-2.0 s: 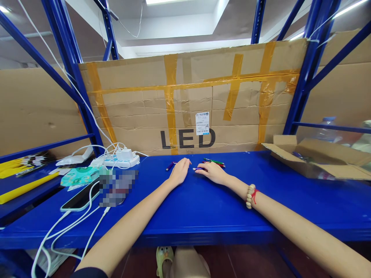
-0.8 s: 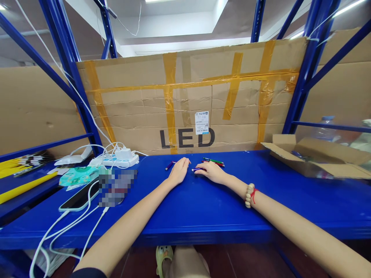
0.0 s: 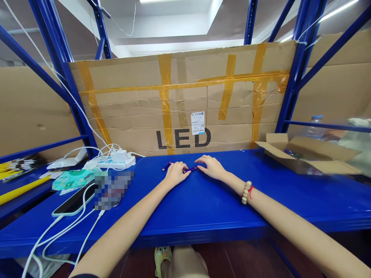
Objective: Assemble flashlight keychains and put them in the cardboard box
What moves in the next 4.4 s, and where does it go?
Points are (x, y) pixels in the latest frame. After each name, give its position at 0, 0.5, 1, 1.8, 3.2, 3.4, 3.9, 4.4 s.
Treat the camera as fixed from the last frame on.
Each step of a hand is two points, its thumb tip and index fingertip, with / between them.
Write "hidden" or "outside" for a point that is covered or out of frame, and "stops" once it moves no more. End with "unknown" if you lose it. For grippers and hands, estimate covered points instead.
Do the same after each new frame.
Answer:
purple pen-shaped flashlight: (191, 169) (177, 168) hidden hidden hidden hidden hidden hidden
red pen-shaped flashlight: (211, 163) (210, 162) (204, 169) (195, 171) stops
left hand: (190, 171)/(188, 171) (178, 168)/(175, 168) (170, 167)/(170, 163) (187, 165)/(184, 166) (194, 170)/(188, 171) stops
right hand: (199, 166)/(195, 164) (210, 165)/(208, 162) (202, 170)/(198, 164) (198, 171)/(196, 168) (194, 173)/(191, 172) (194, 173)/(192, 171) (193, 173)/(193, 174) (193, 170)/(191, 171)

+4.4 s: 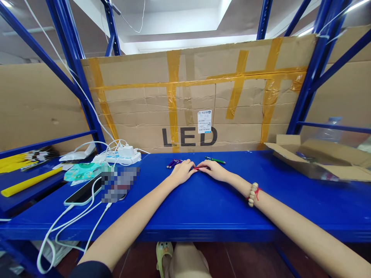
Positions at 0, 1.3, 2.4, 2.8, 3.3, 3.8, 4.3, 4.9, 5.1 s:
left hand: (197, 170)/(195, 169) (193, 160)/(193, 161) (188, 156)/(189, 160) (190, 158)/(192, 160) stops

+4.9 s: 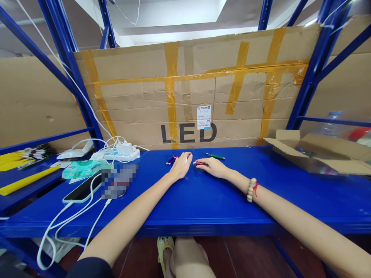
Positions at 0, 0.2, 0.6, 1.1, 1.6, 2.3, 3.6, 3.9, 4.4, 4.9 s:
red pen-shaped flashlight: (201, 163) (201, 164) (201, 164) (202, 164) (202, 165) (202, 164) (188, 161) (185, 160) hidden hidden
green pen-shaped flashlight: (215, 156) (215, 156) (215, 156) (215, 156) (215, 156) (215, 156) (212, 156) (212, 156) (200, 162) (202, 164)
left hand: (191, 155)/(193, 155) (191, 155)/(193, 154) (192, 155)/(193, 155) (193, 156)/(193, 155) (192, 156)/(193, 156) (192, 156)/(193, 156) (188, 164)/(184, 165) (182, 164)/(182, 163) (192, 162)/(192, 162) (196, 167)/(194, 167)
right hand: (196, 166)/(193, 164) (196, 167)/(193, 165) (195, 168)/(194, 168) (196, 167)/(194, 165) (195, 169)/(194, 168) (196, 167)/(193, 164) (210, 160)/(211, 155) (214, 160)/(212, 155) (204, 158)/(202, 161) (200, 166)/(200, 166)

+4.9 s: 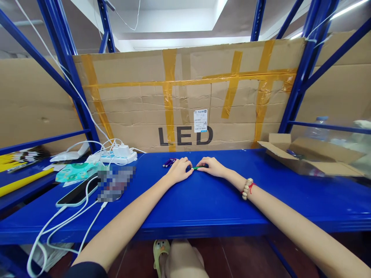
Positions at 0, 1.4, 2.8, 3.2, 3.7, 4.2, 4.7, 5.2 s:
left hand: (193, 169)/(191, 169) (194, 168)/(190, 168) (191, 161)/(191, 166) (187, 158)/(188, 165) (189, 159)/(189, 167) (192, 163)/(190, 169) (191, 162)/(189, 169) (188, 159)/(188, 168)

